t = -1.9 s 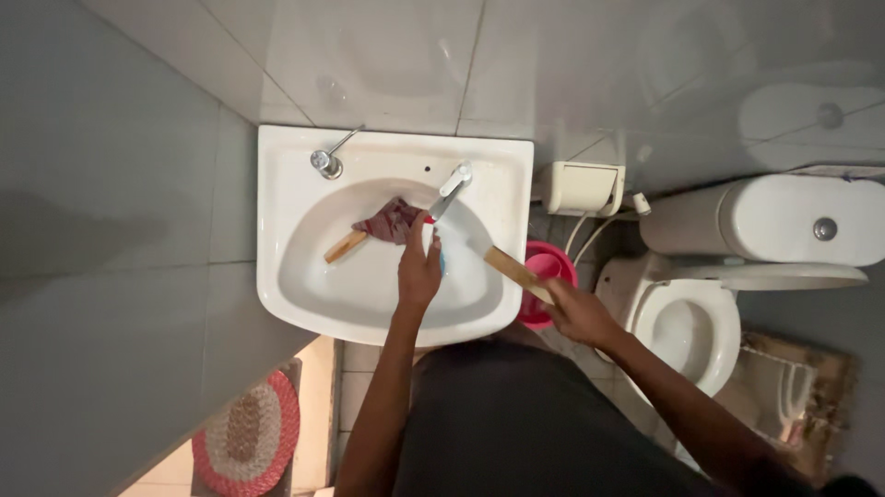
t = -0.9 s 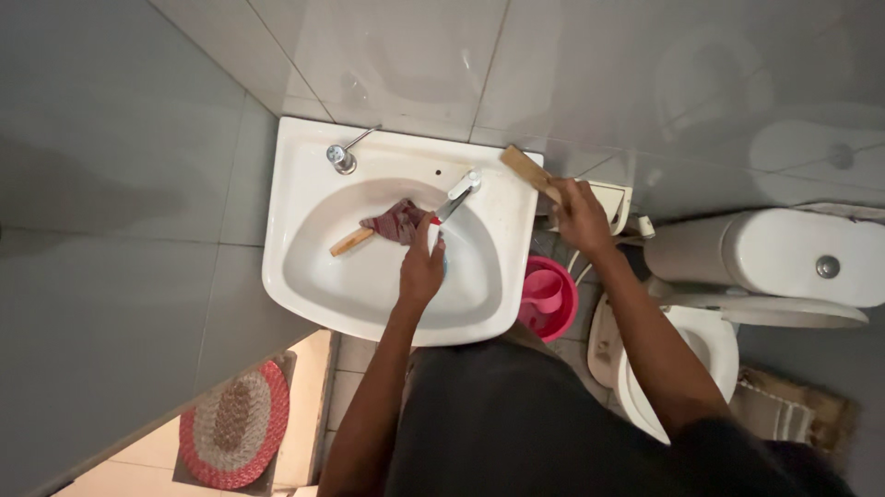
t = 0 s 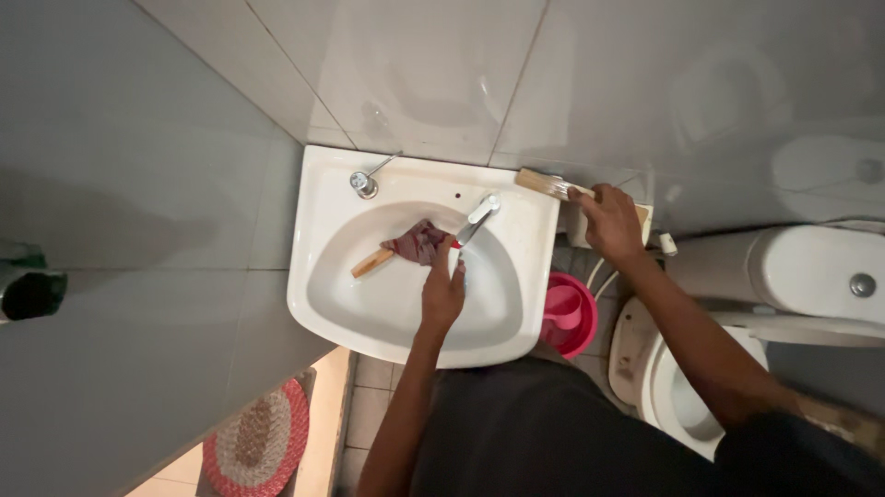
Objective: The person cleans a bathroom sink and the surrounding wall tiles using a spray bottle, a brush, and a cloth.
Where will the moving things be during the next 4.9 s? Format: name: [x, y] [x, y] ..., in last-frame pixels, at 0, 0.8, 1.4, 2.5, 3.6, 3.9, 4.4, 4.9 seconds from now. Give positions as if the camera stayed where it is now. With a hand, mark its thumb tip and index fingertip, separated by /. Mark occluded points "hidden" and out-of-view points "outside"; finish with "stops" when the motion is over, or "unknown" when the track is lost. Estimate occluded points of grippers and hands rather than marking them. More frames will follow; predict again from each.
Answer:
long wooden scrub brush: [570, 192] [563, 207] [521, 190] [538, 192] [590, 229] [559, 245] [555, 259] [561, 246]
right hand: [579, 206]/[564, 190] [577, 221]/[554, 201] [542, 199]/[514, 182] [554, 208]/[526, 185] [598, 256]/[587, 211] [553, 269]/[558, 227] [557, 289]/[556, 246] [567, 276]/[553, 229]

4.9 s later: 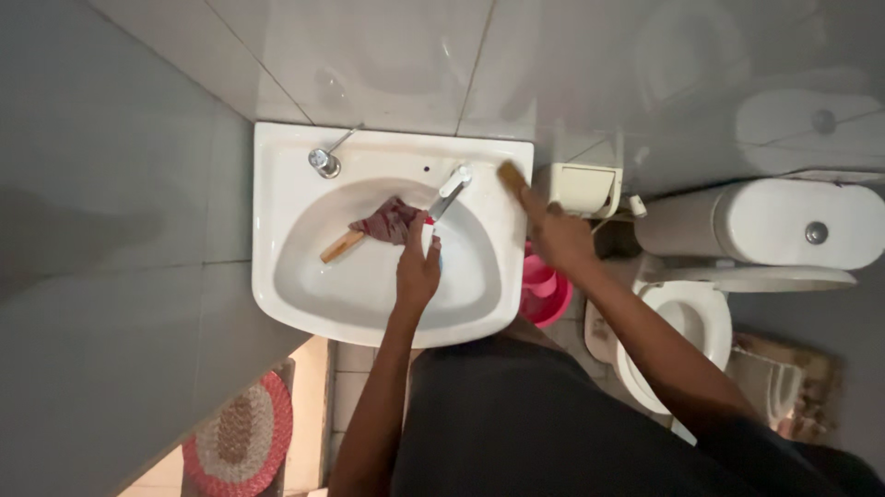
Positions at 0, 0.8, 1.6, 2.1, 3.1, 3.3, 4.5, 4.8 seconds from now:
long wooden scrub brush: [534, 208] [548, 227] [494, 159] [529, 155] [419, 295] [364, 323] [258, 363] [242, 340]
blue spray bottle with white trigger head and red nozzle: [429, 248] [431, 246] [427, 250] [427, 249] [420, 261] [399, 274] [361, 326] [368, 349]
left hand: [437, 239]/[423, 212] [438, 239]/[424, 211] [431, 240]/[417, 212] [432, 239]/[417, 211] [414, 279]/[402, 264] [363, 299]/[360, 289] [272, 356]/[232, 330] [258, 345]/[230, 329]
right hand: [542, 238]/[525, 192] [557, 257]/[544, 238] [504, 174]/[476, 152] [532, 176]/[507, 148] [413, 320]/[420, 266] [388, 324]/[390, 283] [346, 305]/[348, 274] [347, 323]/[339, 282]

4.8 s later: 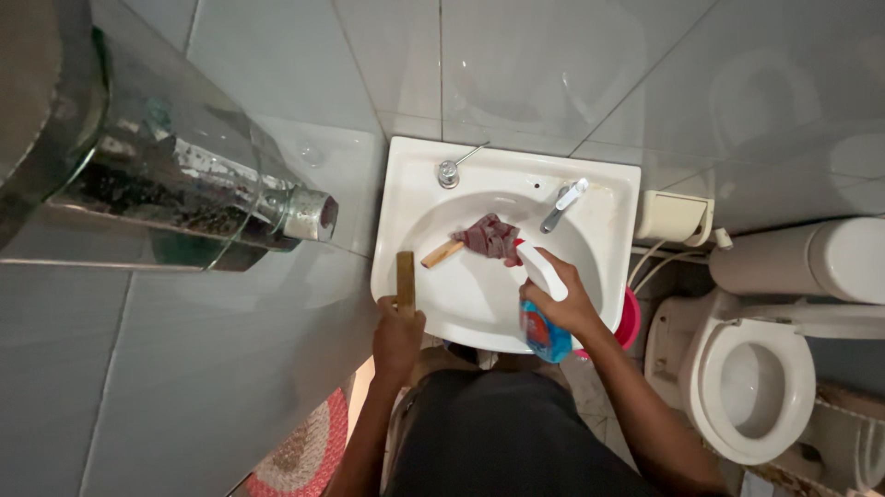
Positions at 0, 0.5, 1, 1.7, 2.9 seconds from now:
long wooden scrub brush: [405, 306] [443, 261] [478, 204] [545, 204] [499, 197]
blue spray bottle with white trigger head and red nozzle: [545, 312] [576, 311] [620, 300] [687, 270] [649, 262]
left hand: [420, 311]/[394, 297] [452, 275]/[433, 245] [489, 217]/[472, 189] [539, 217]/[522, 207] [508, 214]/[497, 204]
right hand: [527, 287]/[520, 252] [558, 280]/[552, 254] [599, 280]/[591, 258] [662, 265]/[647, 242] [621, 252]/[609, 228]

